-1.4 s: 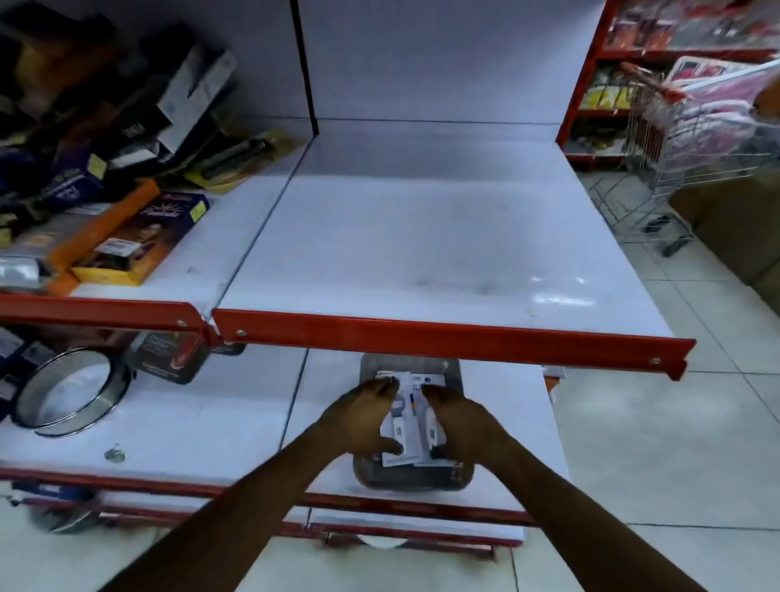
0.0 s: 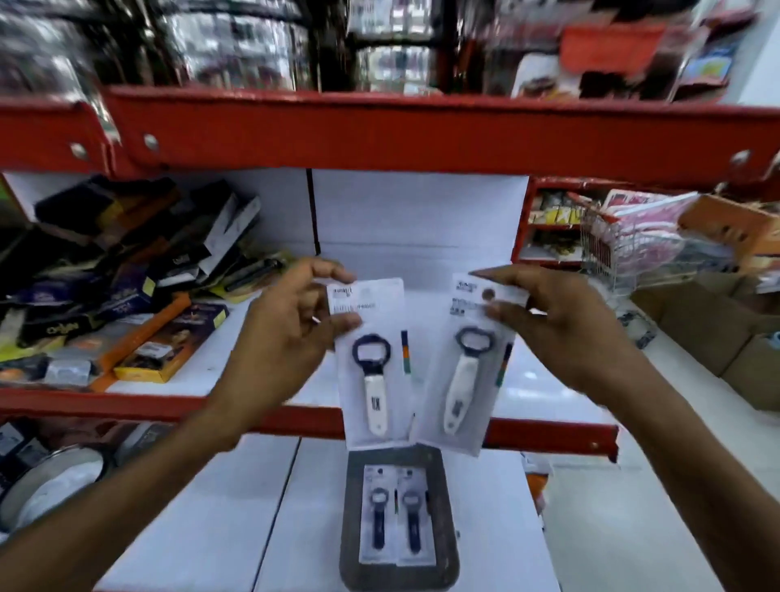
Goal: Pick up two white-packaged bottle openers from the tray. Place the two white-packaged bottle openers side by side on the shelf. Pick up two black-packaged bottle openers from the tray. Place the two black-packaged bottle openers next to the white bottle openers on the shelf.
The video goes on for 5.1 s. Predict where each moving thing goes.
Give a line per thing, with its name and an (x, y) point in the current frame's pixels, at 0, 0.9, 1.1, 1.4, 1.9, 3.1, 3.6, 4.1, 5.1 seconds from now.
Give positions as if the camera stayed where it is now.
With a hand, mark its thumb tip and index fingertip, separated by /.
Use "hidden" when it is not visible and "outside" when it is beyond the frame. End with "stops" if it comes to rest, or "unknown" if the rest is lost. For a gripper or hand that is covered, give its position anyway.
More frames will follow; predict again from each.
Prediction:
white-handled bottle opener pack: (469, 364) (416, 373) stops
black-handled bottle opener pack: (379, 515) (379, 515) (379, 515) (379, 515) (379, 515) (380, 524) (378, 527) (373, 524) (444, 355)
black-handled bottle opener pack: (414, 516) (414, 516) (414, 516) (414, 516) (414, 516) (416, 519) (419, 528) (435, 513) (497, 354)
left hand: (356, 313)/(350, 286) (372, 383)/(377, 351) (373, 389)/(378, 356) (372, 390)/(377, 357) (373, 473)/(368, 469) (386, 560)/(390, 487) (383, 533)/(388, 443) (364, 519)/(375, 503) (445, 311)/(438, 303)
right hand: (486, 305)/(466, 281) (403, 375)/(409, 357) (399, 374)/(406, 356) (400, 377)/(405, 358) (433, 473)/(419, 463) (405, 522)/(413, 467) (411, 533)/(405, 451) (431, 513)/(427, 503) (495, 306)/(478, 302)

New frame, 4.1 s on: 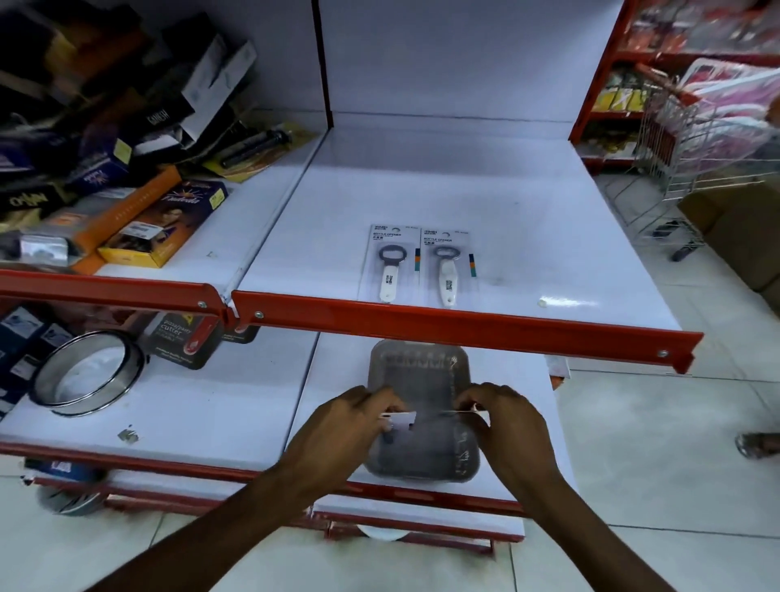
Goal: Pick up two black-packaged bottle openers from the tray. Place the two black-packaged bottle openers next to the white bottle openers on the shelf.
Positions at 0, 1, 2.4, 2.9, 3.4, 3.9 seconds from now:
black-handled bottle opener pack: (397, 421) (485, 250) (509, 275) stops
black-handled bottle opener pack: (463, 414) (552, 250) (571, 280) stops
left hand: (388, 417)/(399, 402) (493, 193)/(484, 183) (515, 281)/(512, 245) (514, 284)/(512, 249) (469, 286)/(470, 227) (457, 287)/(455, 231)
right hand: (459, 414)/(454, 404) (560, 186)/(535, 183) (555, 280)/(555, 252) (555, 287)/(554, 264) (550, 282)/(552, 247) (544, 288)/(541, 257)

